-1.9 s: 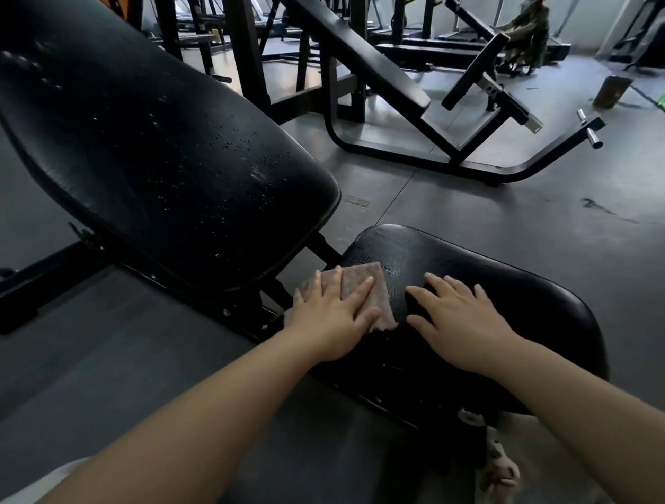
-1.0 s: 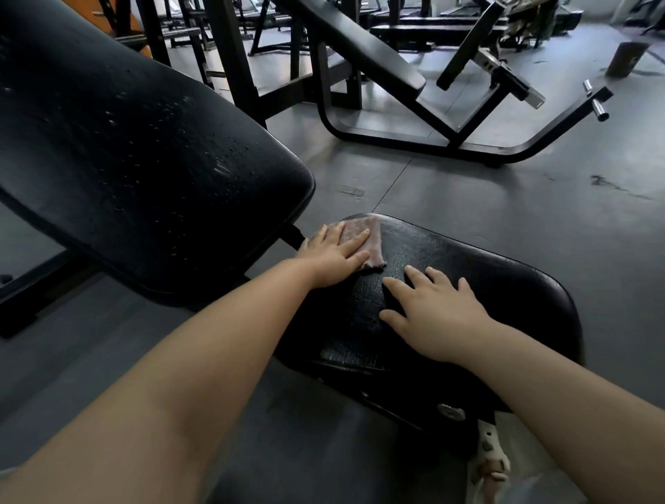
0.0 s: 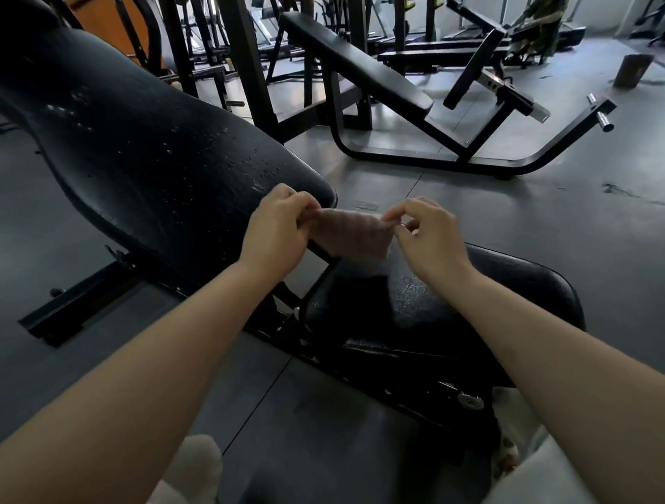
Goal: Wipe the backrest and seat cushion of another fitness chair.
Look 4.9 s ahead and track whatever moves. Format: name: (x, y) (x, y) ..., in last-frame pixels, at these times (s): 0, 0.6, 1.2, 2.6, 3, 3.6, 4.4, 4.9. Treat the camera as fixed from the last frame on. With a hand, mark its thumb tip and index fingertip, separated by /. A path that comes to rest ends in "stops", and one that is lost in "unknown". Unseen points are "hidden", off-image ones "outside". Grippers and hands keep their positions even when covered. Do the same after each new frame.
pink patterned cleaning cloth: (352, 235) (349, 290) (382, 315) (379, 322) (382, 318) (377, 305) (439, 260) (380, 244)
left hand: (306, 217)/(314, 210) (379, 302)/(375, 271) (417, 321)/(422, 291) (365, 292)/(360, 278) (353, 317)/(344, 299) (335, 298)/(336, 271) (335, 339)/(340, 289) (331, 344)/(343, 289)
right hand: (396, 226)/(381, 220) (409, 291)/(391, 282) (434, 291)/(420, 276) (402, 283)/(400, 279) (404, 270)/(406, 269) (356, 317)/(355, 289) (414, 266)/(428, 242) (335, 254)/(358, 234)

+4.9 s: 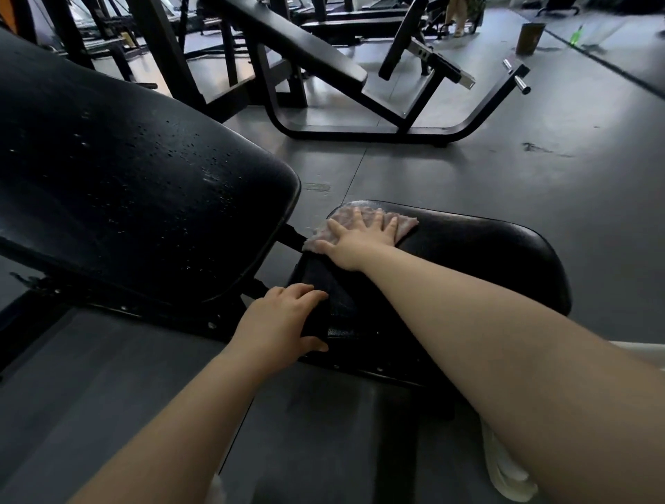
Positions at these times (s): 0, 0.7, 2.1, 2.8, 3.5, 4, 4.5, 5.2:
pink patterned cleaning cloth: (359, 224) (485, 235) (358, 261) (402, 316) (512, 242) (510, 292) (435, 282) (371, 296)
left hand: (332, 338)/(333, 277) (335, 340)/(335, 281) (300, 345)/(285, 275) (315, 350)/(327, 282) (355, 353)/(372, 303) (366, 343)/(384, 295) (356, 344)/(369, 294) (322, 293)/(312, 276)
right hand: (314, 241)/(332, 217) (451, 238)/(462, 213) (316, 279)/(318, 250) (388, 354)/(375, 317) (505, 251)/(516, 226) (465, 303)/(484, 262) (382, 299)/(395, 256) (343, 263)/(334, 240)

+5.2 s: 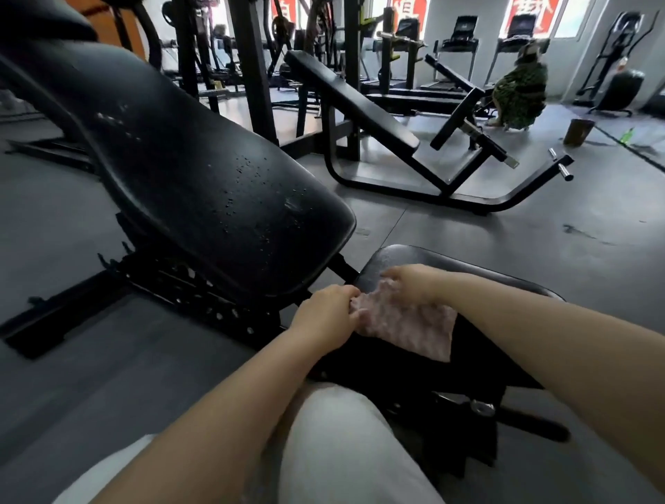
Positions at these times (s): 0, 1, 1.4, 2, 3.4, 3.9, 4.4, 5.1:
pink patterned cleaning cloth: (405, 322) (342, 241) (331, 226) (296, 265) (228, 264) (260, 278) (370, 282) (375, 284)
left hand: (367, 308)/(360, 295) (321, 214)/(324, 203) (357, 257)/(358, 228) (305, 309)/(330, 276) (237, 322)/(259, 268) (264, 311)/(280, 280) (398, 294)/(380, 266) (399, 299)/(383, 265)
right hand: (386, 290)/(379, 271) (357, 229)/(355, 215) (365, 268)/(368, 257) (364, 267)/(370, 252) (276, 277)/(271, 262) (319, 282)/(313, 269) (388, 274)/(395, 275) (390, 276)/(397, 272)

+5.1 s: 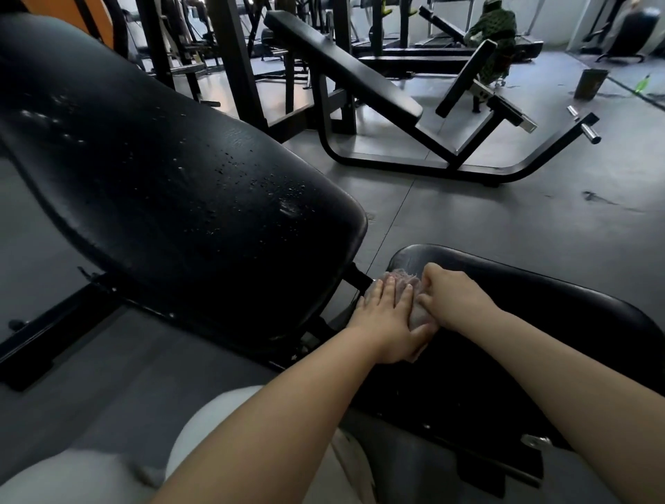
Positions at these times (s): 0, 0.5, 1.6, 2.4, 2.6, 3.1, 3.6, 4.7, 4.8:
pink patterned cleaning cloth: (400, 301) (339, 322) (204, 286) (111, 224) (57, 193) (75, 192) (41, 151) outside outside
left hand: (433, 322)/(408, 276) (321, 360)/(318, 321) (69, 268)/(85, 212) (4, 224)/(26, 167) outside outside outside outside outside
right hand: (418, 290)/(426, 285) (342, 275)/(351, 272) (169, 310)/(145, 254) (89, 269)/(67, 206) (33, 213)/outside (48, 226)/(50, 182) (16, 188)/(7, 130) outside outside

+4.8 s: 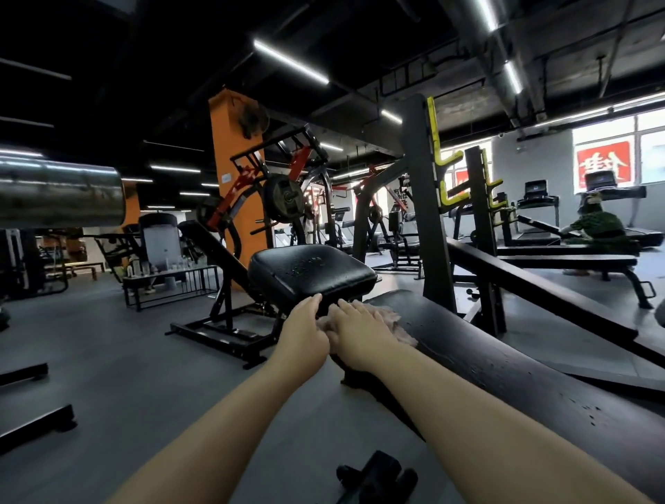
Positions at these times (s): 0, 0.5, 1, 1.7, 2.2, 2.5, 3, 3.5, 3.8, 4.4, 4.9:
pink patterned cleaning cloth: (372, 324) (382, 319) (397, 312) (363, 334) (391, 390) (363, 356) (475, 473) outside outside outside outside
left hand: (314, 325)/(319, 289) (374, 311)/(368, 306) (399, 306)/(391, 295) (365, 324)/(347, 320) (403, 386)/(353, 376) (348, 341)/(319, 343) unknown
right hand: (325, 328)/(329, 300) (403, 346)/(391, 331) (404, 351)/(393, 328) (426, 381)/(399, 364) (442, 390)/(399, 379) (448, 384)/(401, 363) (507, 464)/(469, 447) outside outside outside outside

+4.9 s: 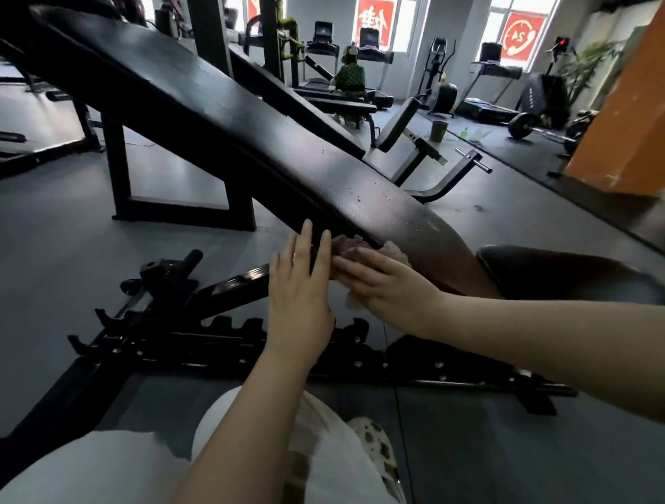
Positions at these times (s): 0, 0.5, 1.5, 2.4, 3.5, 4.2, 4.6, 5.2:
pink patterned cleaning cloth: (369, 260) (443, 313) (425, 315) (439, 317) (471, 340) (481, 330) (495, 326) (504, 312)
left hand: (311, 303)/(321, 234) (373, 321)/(404, 276) (392, 316)/(411, 289) (426, 300)/(405, 296) (423, 331)/(462, 303) (437, 323)/(481, 299) stops
right hand: (364, 283)/(346, 263) (447, 324)/(424, 314) (407, 309)/(434, 300) (429, 309)/(453, 316) (469, 330)/(511, 323) (489, 327)/(507, 318) (503, 323)/(500, 303) (504, 305)/(487, 286)

